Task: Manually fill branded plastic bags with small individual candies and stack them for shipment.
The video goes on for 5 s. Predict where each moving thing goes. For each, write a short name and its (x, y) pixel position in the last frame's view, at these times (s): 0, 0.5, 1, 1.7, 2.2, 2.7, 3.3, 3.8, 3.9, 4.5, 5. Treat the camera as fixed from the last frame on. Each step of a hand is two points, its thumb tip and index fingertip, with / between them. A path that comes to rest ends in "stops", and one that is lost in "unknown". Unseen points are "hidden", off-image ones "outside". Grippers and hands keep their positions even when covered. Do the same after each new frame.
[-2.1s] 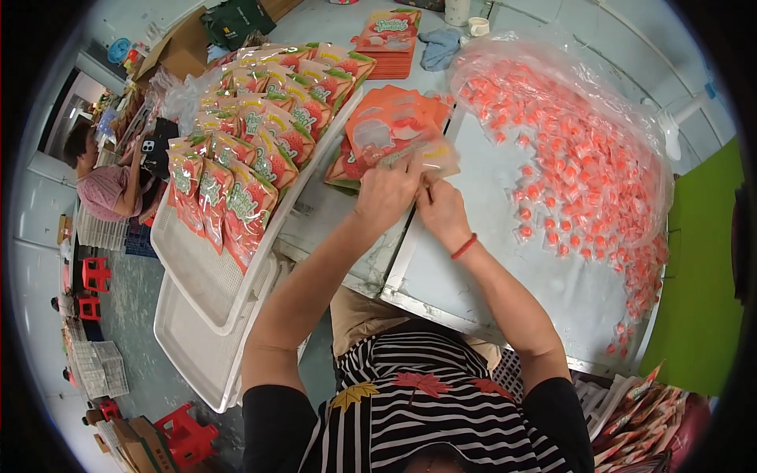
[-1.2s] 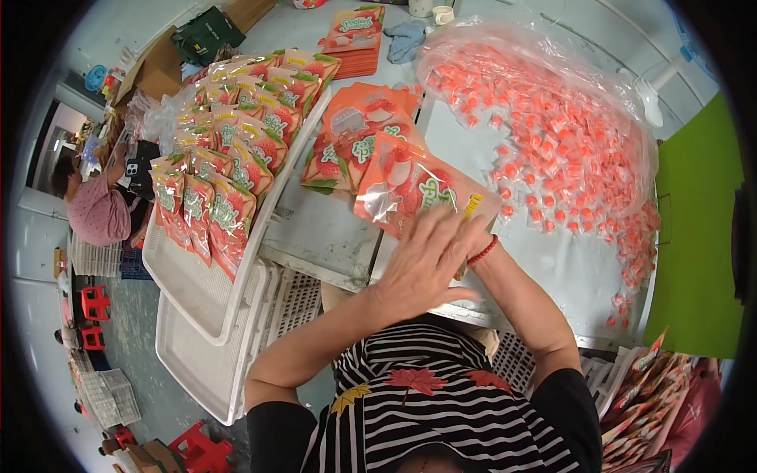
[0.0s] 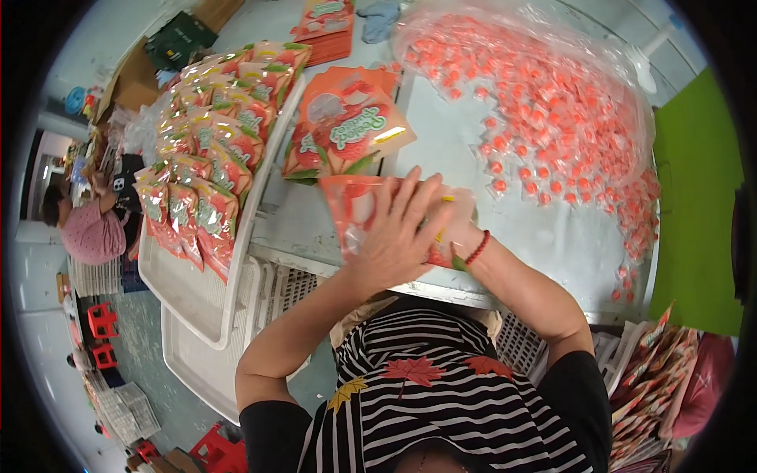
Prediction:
orange printed candy pouch: (396, 221) (388, 207) (354, 209) (335, 214) (324, 214) (330, 216) (324, 214) stops
handful of wrapped red candies: hidden hidden (481, 164) (459, 186) (437, 183) (422, 208) (429, 209) stops
left hand: (444, 256)/(452, 203) (410, 238)/(385, 170) (379, 241)/(327, 176) (360, 238)/(306, 184) (349, 238)/(290, 189) (356, 240)/(300, 191) (349, 244)/(292, 195) stops
right hand: (389, 215)/(372, 196) (467, 185)/(458, 171) (457, 180)/(471, 156) (491, 170)/(476, 160) (425, 139)/(417, 133) (393, 234)/(390, 203) (477, 140)/(480, 126) (530, 125)/(515, 120) (516, 130)/(505, 123) (493, 122)/(479, 112) (414, 183)/(406, 166)

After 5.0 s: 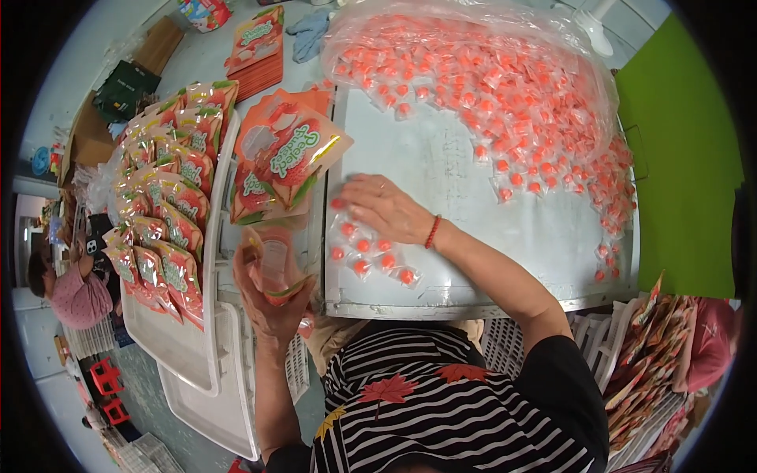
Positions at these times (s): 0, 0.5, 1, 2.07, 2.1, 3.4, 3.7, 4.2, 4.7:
orange printed candy pouch: (274, 263) (279, 259) (273, 261) (313, 246) (314, 244) (307, 235) (313, 238) (321, 236) (329, 222)
handful of wrapped red candies: (369, 252) (369, 252) (369, 252) (369, 252) (369, 252) (372, 205) (370, 219) (359, 225) (347, 210)
left hand: (307, 283)/(238, 249) (310, 279)/(243, 244) (299, 282)/(236, 247) (344, 267)/(285, 221) (343, 267)/(283, 222) (363, 246)/(306, 196) (373, 252)/(335, 197) (372, 250)/(333, 192) (370, 242)/(313, 187)
right hand: (361, 206)/(351, 190) (466, 160)/(470, 144) (486, 107)/(467, 104) (422, 229)/(416, 189) (420, 228)/(414, 189) (377, 185)/(368, 179) (366, 223)/(370, 215) (360, 238)/(367, 227) (377, 139)/(363, 170)

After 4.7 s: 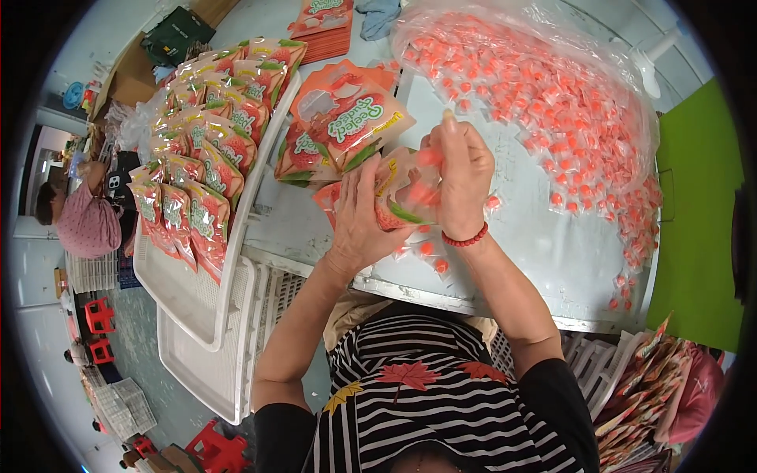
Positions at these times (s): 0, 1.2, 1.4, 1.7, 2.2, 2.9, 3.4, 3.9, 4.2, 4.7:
orange printed candy pouch: (381, 193) (377, 192) (362, 198) (363, 203) (379, 191) (393, 174) (259, 214) (324, 235) (346, 232) (368, 224)
handful of wrapped red candies: (427, 252) (427, 252) (427, 252) (427, 252) (427, 252) (427, 252) (399, 216) (385, 208) (395, 213) (367, 218)
left hand: (414, 222)/(375, 155) (414, 213)/(378, 152) (416, 208)/(382, 152) (420, 213)/(387, 155) (416, 221)/(362, 157) (438, 219)/(368, 136) (289, 231)/(251, 229) (367, 256)/(302, 211) (402, 243)/(367, 185) (423, 239)/(392, 173)
right hand: (453, 121)/(432, 147) (417, 134)/(406, 127) (396, 192)/(395, 161) (394, 190)/(391, 177) (454, 175)/(455, 165) (479, 181)/(480, 169) (380, 252)/(382, 204) (402, 212)/(404, 205) (435, 193)/(438, 191) (408, 179)/(422, 180)

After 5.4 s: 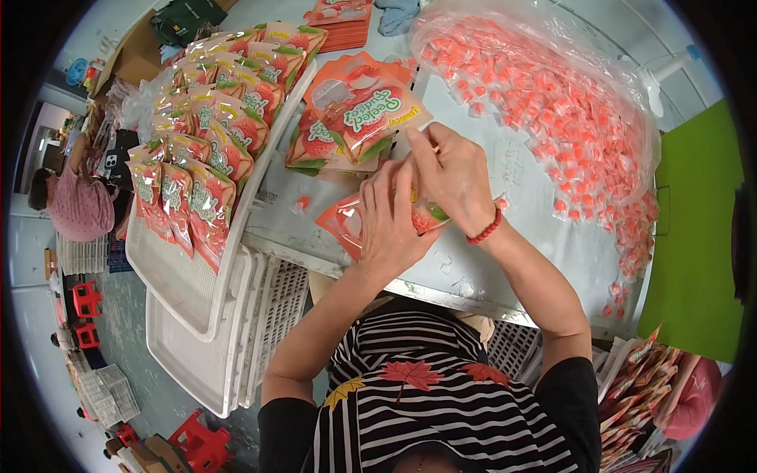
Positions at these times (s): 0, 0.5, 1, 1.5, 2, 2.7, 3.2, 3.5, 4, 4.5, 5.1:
orange printed candy pouch: (384, 213) (377, 202) (252, 251) (256, 246) (295, 232) (330, 214) (384, 200) (413, 178) (411, 172) (396, 180) (396, 167)
handful of wrapped red candies: hidden hidden (415, 162) (415, 162) (404, 159) (485, 197) (460, 176) (472, 186) (480, 144) (452, 157) hidden
left hand: (439, 221)/(406, 161) (437, 211)/(391, 154) (312, 252)/(228, 218) (317, 257)/(210, 227) (350, 253)/(245, 211) (375, 246)/(289, 186) (423, 228)/(355, 162) (449, 213)/(378, 142) (453, 204)/(384, 139) (448, 204)/(393, 145) (446, 199)/(350, 136)
right hand: (413, 127)/(424, 150) (405, 177)/(412, 156) (340, 193)/(337, 181) (373, 213)/(365, 197) (382, 168)/(393, 140) (477, 223)/(507, 178) (429, 183)/(442, 164) (458, 171)/(463, 177) (469, 115)/(461, 125) (440, 149)/(450, 146) (484, 149)/(478, 135)

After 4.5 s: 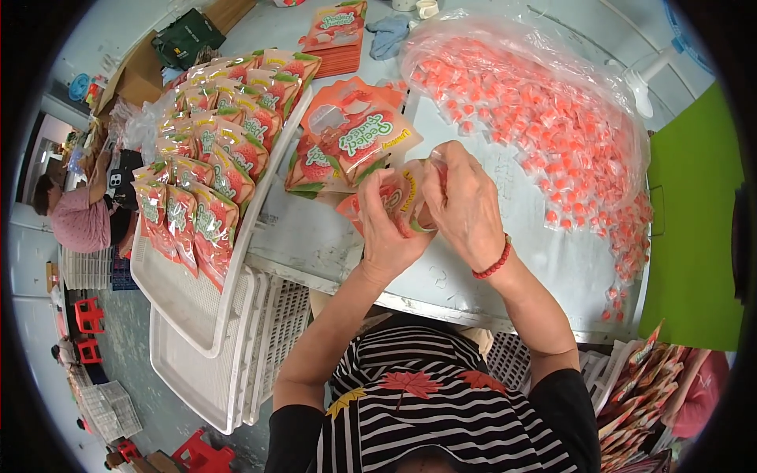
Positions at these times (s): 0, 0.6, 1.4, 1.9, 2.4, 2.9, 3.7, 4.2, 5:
orange printed candy pouch: (388, 201) (386, 188) (379, 201) (395, 245) (381, 241) (401, 247) (388, 256) (372, 253) (216, 222)
left hand: (440, 221)/(383, 168) (436, 216)/(342, 161) (439, 236)/(360, 183) (385, 213)/(391, 196) (363, 214)/(376, 207) (384, 223)/(393, 217) (361, 238)/(370, 230) (334, 237)/(340, 231) (256, 269)/(188, 247)
right hand: (426, 169)/(436, 167) (467, 167)/(462, 154) (398, 216)/(400, 205) (402, 258)/(397, 233) (399, 274)/(401, 247) (437, 283)/(438, 261) (401, 253)/(421, 238) (391, 255)/(407, 239) (254, 260)/(253, 244)

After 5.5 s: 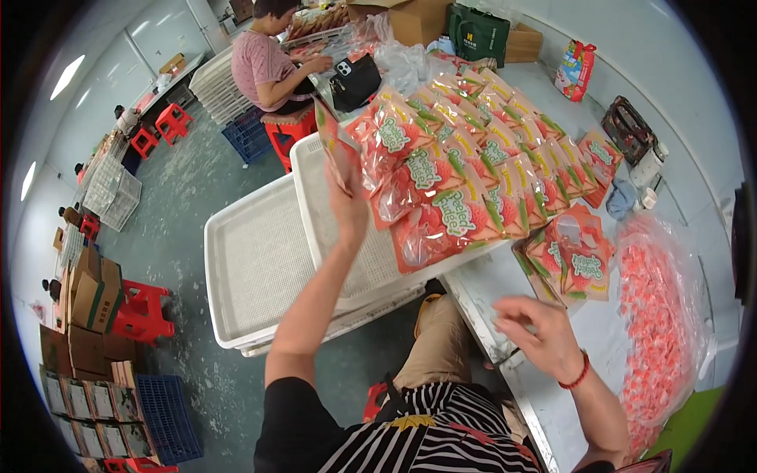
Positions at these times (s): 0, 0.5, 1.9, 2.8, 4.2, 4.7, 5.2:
orange printed candy pouch: (336, 148) (362, 120) (448, 141) stops
orange printed candy pouch: (584, 260) (584, 260) (585, 259) (595, 328) (595, 370) (579, 376) (590, 371)
left hand: (359, 173)/(338, 155) (370, 139)/(342, 125) (576, 288)/(580, 281) (577, 347)/(582, 339) (563, 423)/(602, 397) (558, 419)/(605, 386) (561, 401)/(609, 366)
right hand: (500, 327)/(502, 307) (552, 364)/(548, 364) (540, 372)/(535, 369) (577, 366)/(572, 369) (609, 380)/(603, 361) (592, 375)/(584, 360) (579, 400)/(582, 396)

